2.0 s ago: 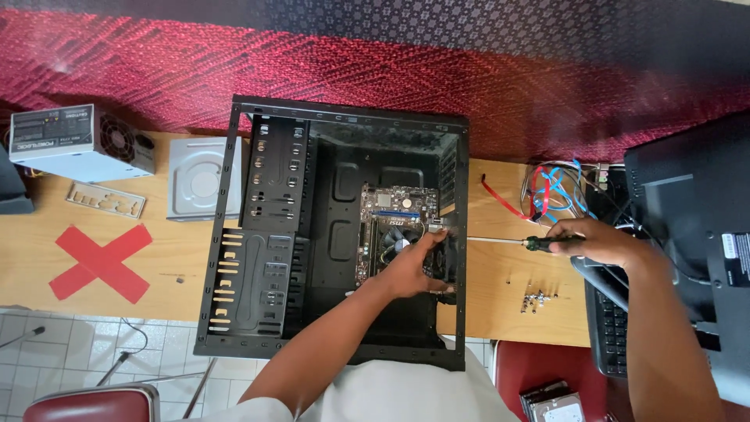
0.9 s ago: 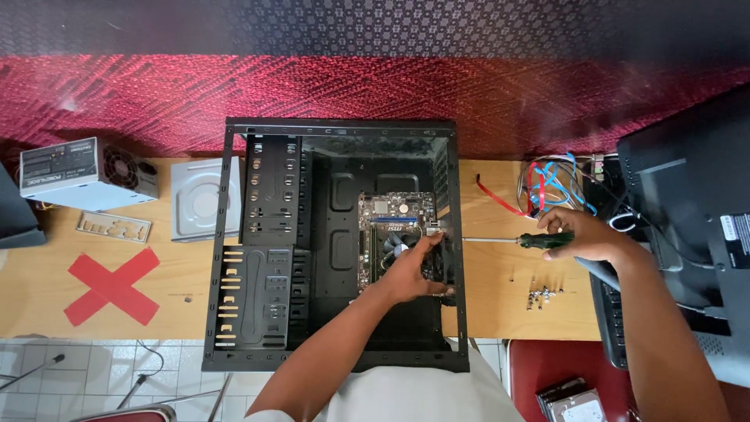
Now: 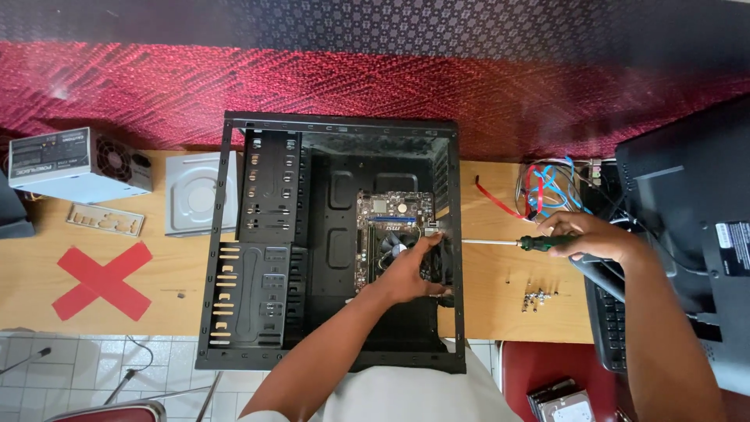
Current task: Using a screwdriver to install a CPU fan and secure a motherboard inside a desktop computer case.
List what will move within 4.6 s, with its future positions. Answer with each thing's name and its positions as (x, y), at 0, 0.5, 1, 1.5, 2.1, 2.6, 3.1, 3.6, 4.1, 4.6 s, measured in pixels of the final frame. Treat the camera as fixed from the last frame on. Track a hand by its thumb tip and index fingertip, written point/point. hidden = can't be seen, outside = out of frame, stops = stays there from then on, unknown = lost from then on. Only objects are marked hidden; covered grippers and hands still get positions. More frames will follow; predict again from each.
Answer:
right hand: (553, 255)/(541, 235) (550, 261)/(540, 237) (552, 244)/(543, 239) (578, 236)/(570, 226) (598, 246)/(575, 234) (589, 247)/(583, 228) (574, 245)/(576, 242) (555, 260)/(545, 253) (546, 261)/(542, 260) (538, 263)/(544, 248)

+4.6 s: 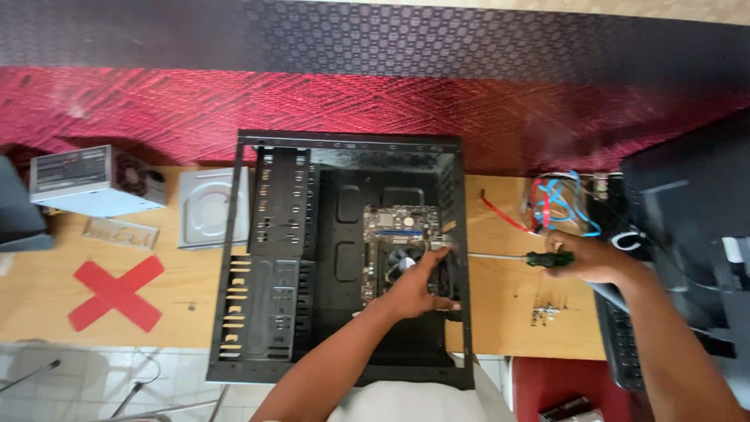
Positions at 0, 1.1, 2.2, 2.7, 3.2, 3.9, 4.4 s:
green-handled screwdriver: (530, 259) (531, 254) (530, 260) (533, 255) (529, 265) (526, 267) (585, 299)
right hand: (545, 275)/(550, 260) (542, 256)/(541, 258) (546, 264)/(547, 267) (559, 267)/(561, 257) (545, 274)/(548, 275) (548, 279)/(540, 264) (567, 314)/(589, 313)

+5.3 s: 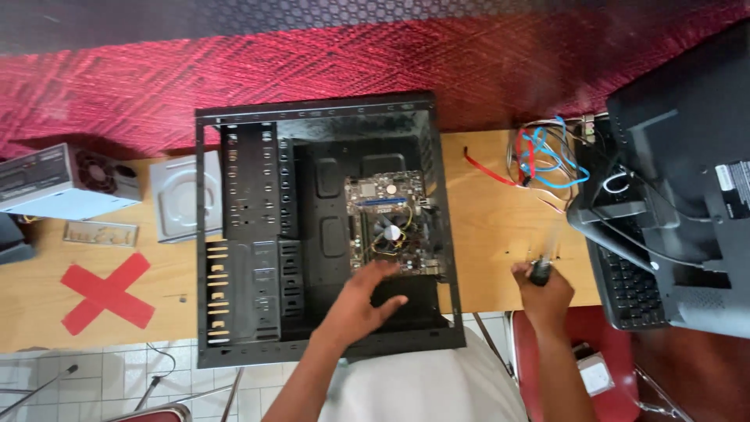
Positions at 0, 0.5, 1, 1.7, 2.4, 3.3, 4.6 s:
green-handled screwdriver: (544, 260) (404, 294) (373, 274) (459, 302) (471, 319) (573, 265) (549, 269)
left hand: (403, 303)/(399, 266) (339, 327)/(347, 309) (301, 300)/(307, 287) (363, 302)/(366, 292) (410, 307)/(396, 258) (434, 262)/(430, 252) (451, 276)/(433, 250)
right hand: (516, 268)/(527, 278) (352, 323)/(377, 322) (374, 303)/(376, 304) (478, 317)/(468, 293) (487, 327)/(469, 318) (576, 282)/(558, 266) (559, 285)/(551, 272)

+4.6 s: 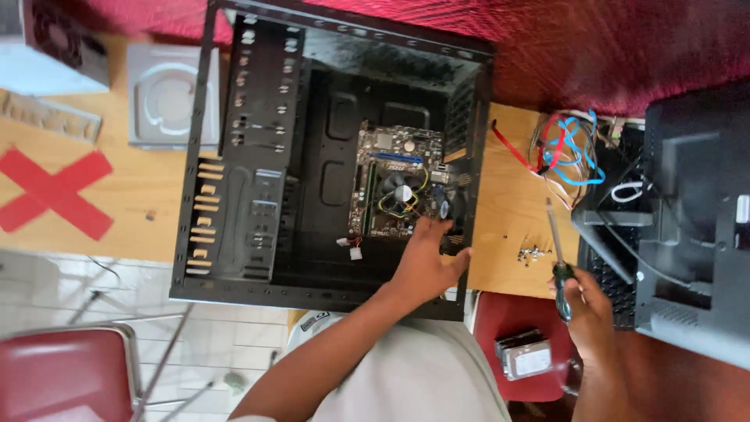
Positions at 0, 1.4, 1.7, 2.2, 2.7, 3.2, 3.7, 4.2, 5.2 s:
green-handled screwdriver: (560, 265) (540, 254) (538, 253) (533, 255) (535, 254) (537, 252) (543, 250) (538, 247) (534, 246)
left hand: (469, 253)/(450, 223) (479, 261)/(463, 221) (484, 259)/(464, 219) (482, 259)/(462, 219) (484, 258)/(463, 220) (482, 259)/(463, 219) (480, 260)/(463, 220) (488, 274)/(453, 208) (465, 266)/(454, 217)
right hand: (571, 283)/(557, 268) (556, 259)/(548, 247) (553, 257)/(545, 246) (547, 260)/(540, 248) (548, 256)/(541, 246) (549, 256)/(541, 245) (558, 252)/(548, 245) (551, 264)/(555, 241) (545, 265)/(541, 246)

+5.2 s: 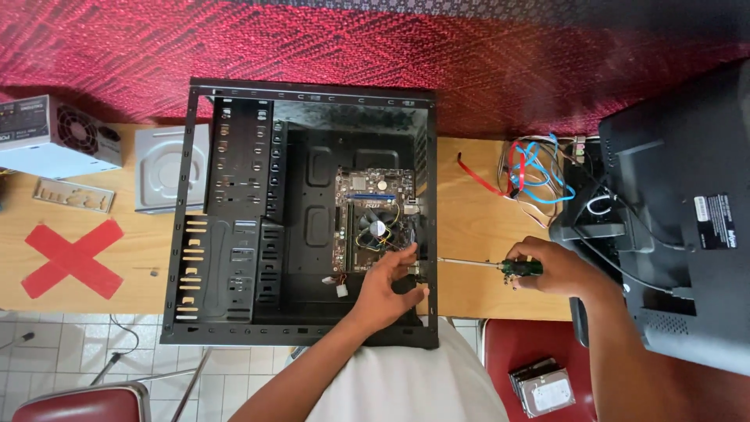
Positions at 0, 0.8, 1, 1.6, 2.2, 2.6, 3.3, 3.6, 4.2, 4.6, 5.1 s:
left hand: (426, 290)/(414, 245) (419, 277)/(411, 248) (420, 276)/(412, 248) (420, 277)/(414, 250) (420, 279)/(413, 251) (421, 278)/(416, 252) (442, 316)/(423, 256) (445, 316)/(424, 254) (443, 310)/(420, 252) (445, 292)/(414, 244) (444, 290)/(410, 236)
right hand: (514, 284)/(508, 265) (513, 280)/(509, 256) (514, 278)/(513, 249) (520, 288)/(514, 259) (523, 278)/(520, 256) (524, 269)/(518, 262) (526, 284)/(523, 253) (526, 272)/(529, 247) (533, 287)/(520, 252) (535, 279)/(527, 246) (533, 273)/(526, 242)

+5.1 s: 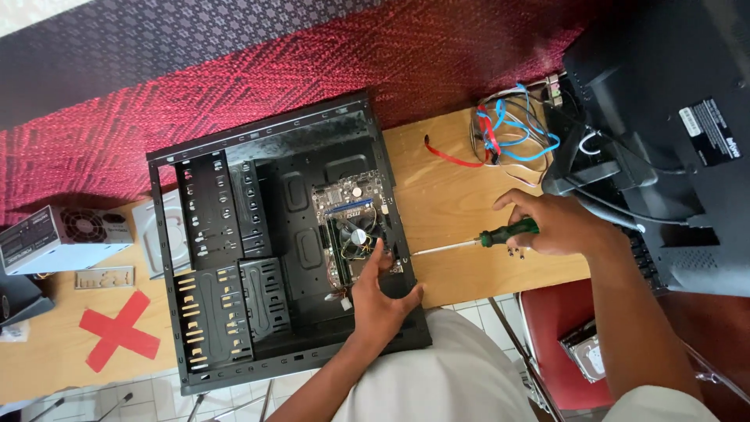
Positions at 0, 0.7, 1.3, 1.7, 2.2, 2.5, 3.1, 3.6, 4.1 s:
left hand: (420, 286)/(375, 240) (420, 286)/(383, 246) (419, 287)/(387, 248) stops
right hand: (513, 245)/(498, 214) (511, 248)/(498, 223) (511, 261)/(499, 220) (508, 253)/(500, 216) (499, 230)/(505, 225) (521, 257)/(499, 218) (513, 244)/(501, 218) (514, 258)/(498, 221) (507, 243)/(499, 226)

